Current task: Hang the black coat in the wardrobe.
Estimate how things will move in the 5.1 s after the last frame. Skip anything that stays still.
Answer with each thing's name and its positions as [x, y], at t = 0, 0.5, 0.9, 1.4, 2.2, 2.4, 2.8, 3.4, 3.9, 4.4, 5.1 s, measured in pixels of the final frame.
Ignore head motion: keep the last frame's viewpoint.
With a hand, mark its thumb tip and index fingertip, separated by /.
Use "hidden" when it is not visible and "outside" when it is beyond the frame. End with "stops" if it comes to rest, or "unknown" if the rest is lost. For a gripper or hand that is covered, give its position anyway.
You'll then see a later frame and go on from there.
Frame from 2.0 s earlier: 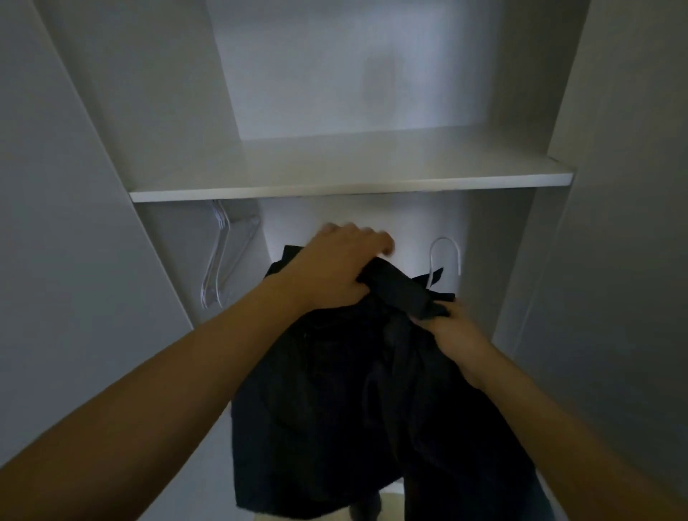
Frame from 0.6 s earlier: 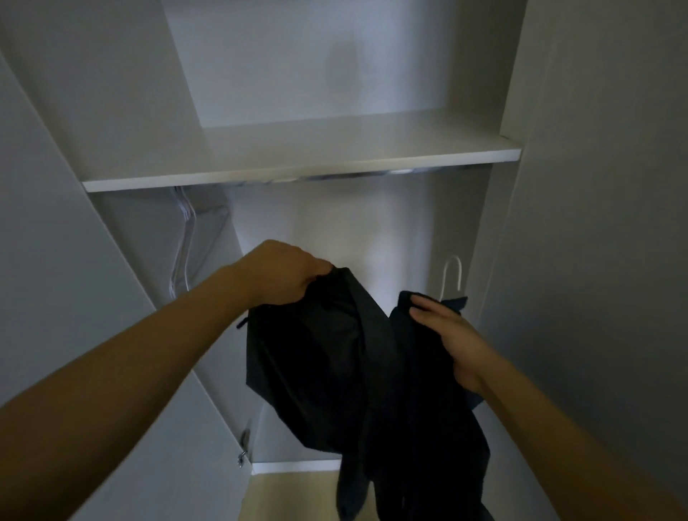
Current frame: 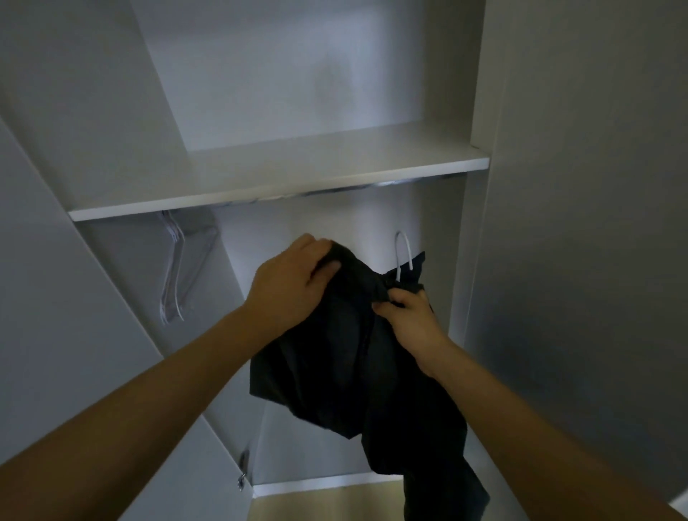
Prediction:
black coat: [371, 376] [372, 388] [372, 378] [375, 375] [383, 373] [384, 376] [383, 393] [378, 396] [390, 399] [393, 401] [396, 410]
white clothes hanger: [399, 274] [402, 269] [394, 267] [394, 266] [422, 263] [419, 263] [421, 274] [420, 276] [426, 274] [421, 273] [400, 271]
left hand: [335, 257]/[334, 257] [341, 285]/[363, 295] [362, 275]/[352, 269] [347, 281]/[352, 285] [271, 287]/[285, 275] [331, 280]/[318, 280] [293, 319]/[296, 320] [327, 289]/[341, 298] [350, 283]/[352, 274] [365, 277]/[355, 278] [363, 287]/[368, 280]
right hand: [368, 304]/[368, 313] [357, 313]/[362, 280] [349, 304]/[354, 291] [368, 297]/[369, 309] [399, 285]/[390, 292] [402, 284]/[399, 295] [403, 291]/[398, 308] [403, 294]/[395, 312] [407, 290]/[399, 305] [402, 292]/[395, 311] [381, 309]/[375, 320]

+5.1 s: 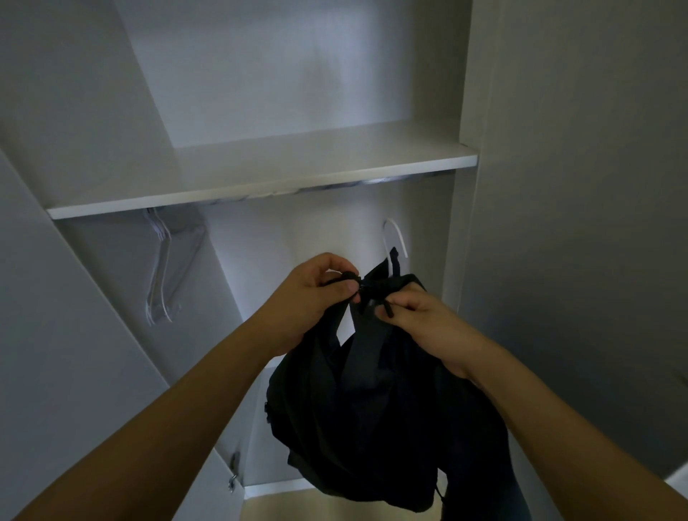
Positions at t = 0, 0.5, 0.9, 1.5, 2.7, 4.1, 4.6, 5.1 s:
black coat: [387, 408] [386, 420] [385, 418] [392, 414] [388, 420] [387, 394] [379, 397] [375, 398]
white clothes hanger: [390, 269] [371, 275] [371, 275] [373, 265] [373, 274] [399, 233] [390, 265] [385, 269]
left hand: [354, 284]/[358, 277] [356, 310]/[364, 304] [357, 311]/[365, 305] [350, 301]/[357, 295] [354, 318]/[358, 308] [347, 341]/[345, 346] [317, 267]/[335, 274] [324, 280]/[327, 281]
right hand: [371, 307]/[365, 318] [365, 321]/[359, 324] [368, 324]/[363, 327] [369, 319]/[367, 320] [370, 309]/[365, 321] [367, 264]/[366, 277] [365, 313]/[369, 328] [362, 313]/[360, 319]

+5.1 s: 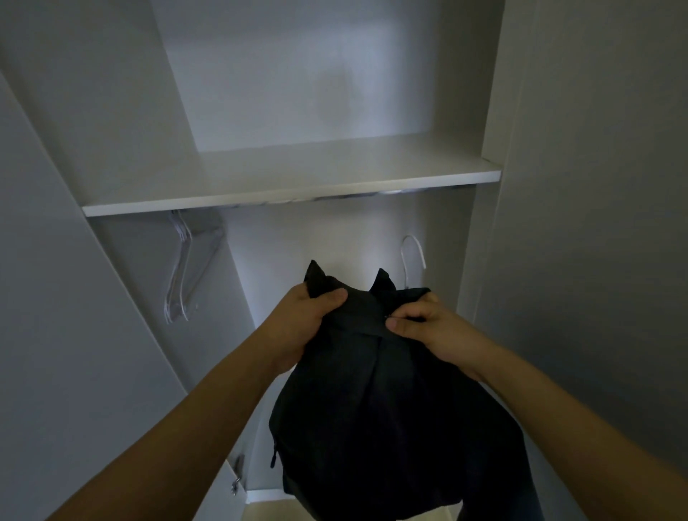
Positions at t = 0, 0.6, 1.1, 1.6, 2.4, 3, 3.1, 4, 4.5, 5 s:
black coat: [392, 408] [404, 414] [398, 402] [407, 391] [408, 399] [402, 392] [409, 379] [447, 376] [433, 393] [398, 381]
white clothes hanger: [406, 280] [397, 276] [431, 259] [414, 234] [414, 232] [446, 216] [437, 213] [451, 213] [436, 241] [453, 264]
left hand: [346, 288]/[348, 289] [376, 322]/[375, 334] [358, 299]/[351, 312] [385, 300]/[377, 319] [389, 306]/[385, 328] [370, 345]/[358, 358] [366, 385]/[367, 392] [387, 315]/[382, 328] [345, 324]/[342, 327] [299, 268]/[301, 267]
right hand: [381, 323]/[380, 328] [386, 313]/[388, 333] [410, 299]/[411, 310] [390, 284]/[391, 292] [391, 281]/[392, 288] [421, 254]/[419, 266] [412, 256]/[411, 266] [433, 267]/[432, 273] [424, 294]/[431, 304] [439, 285]/[432, 283]

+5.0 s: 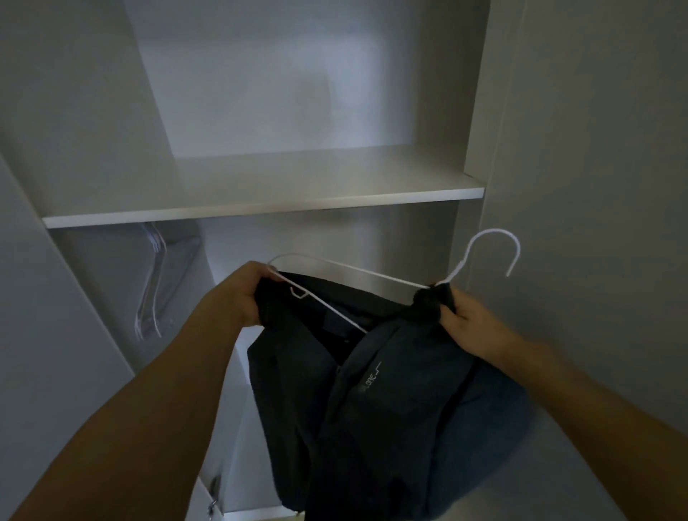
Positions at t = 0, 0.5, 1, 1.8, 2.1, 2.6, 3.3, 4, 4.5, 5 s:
black coat: [387, 403] [390, 402] [393, 388] [363, 406] [349, 390] [346, 381] [353, 382] [372, 392] [347, 421] [346, 416]
white clothes hanger: [441, 283] [439, 288] [450, 274] [401, 300] [387, 266] [385, 253] [371, 263] [382, 269] [381, 291] [373, 284]
left hand: [284, 286]/[285, 284] [290, 250]/[282, 267] [295, 243]/[284, 261] [278, 289]/[270, 295] [311, 273]/[300, 277] [321, 322]/[293, 306] [325, 376]/[337, 370] [301, 319]/[309, 322] [304, 323]/[313, 326] [290, 316]/[303, 315]
right hand: [427, 303]/[420, 302] [437, 309]/[439, 317] [462, 289]/[459, 276] [375, 290]/[395, 317] [350, 258]/[355, 250] [357, 235]/[353, 267] [361, 294]/[356, 284] [386, 290]/[374, 253] [371, 315]/[357, 327] [343, 312]/[341, 305]

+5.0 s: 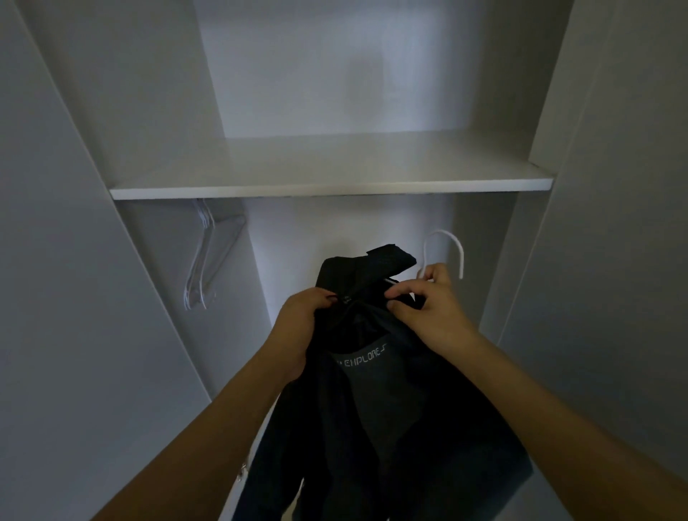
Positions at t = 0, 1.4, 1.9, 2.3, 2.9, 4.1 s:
black coat: [382, 408] [390, 386] [410, 379] [407, 387] [373, 417] [344, 382]
white clothes hanger: [420, 276] [447, 253] [449, 227] [428, 225] [407, 301] [345, 275]
left hand: [332, 302]/[345, 302] [354, 342]/[338, 350] [396, 320]/[376, 340] [340, 285]/[323, 264] [351, 341]/[334, 361] [344, 316]/[347, 327]
right hand: [385, 302]/[384, 295] [419, 271]/[415, 281] [427, 242]/[424, 257] [411, 242]/[415, 263] [400, 232]/[405, 244] [357, 268]/[359, 275]

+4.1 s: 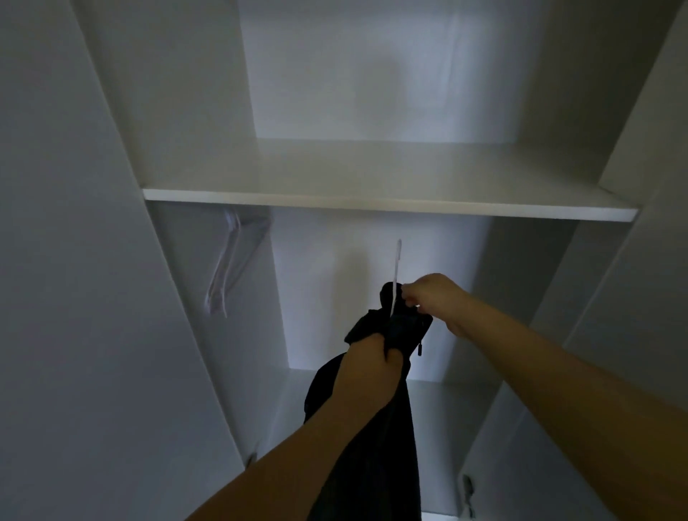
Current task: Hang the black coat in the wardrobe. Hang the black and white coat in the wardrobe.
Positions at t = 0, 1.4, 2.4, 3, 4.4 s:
black coat: [382, 419] [472, 332] [472, 332] [467, 392] hidden
white clothes hanger: [393, 301] [481, 224] [484, 231] [495, 242] hidden
left hand: [387, 344]/[390, 358] [481, 269]/[477, 279] [469, 268]/[456, 271] [531, 348]/[530, 307] unknown
right hand: [402, 292]/[405, 300] [474, 228]/[473, 236] [485, 233]/[488, 241] [607, 416]/[633, 372] unknown

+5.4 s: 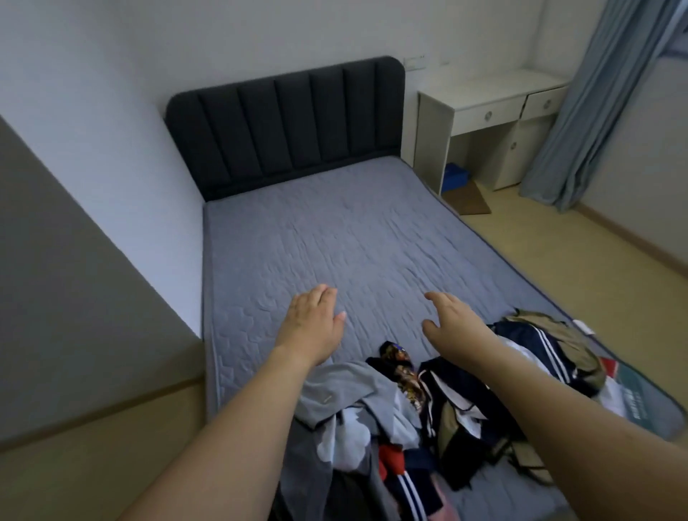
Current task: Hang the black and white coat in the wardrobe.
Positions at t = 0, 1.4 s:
black and white striped coat: [478, 387] [497, 384]
left hand: [342, 310]/[330, 286] [512, 330]/[517, 335]
right hand: [424, 318]/[428, 290] [552, 354]/[542, 351]

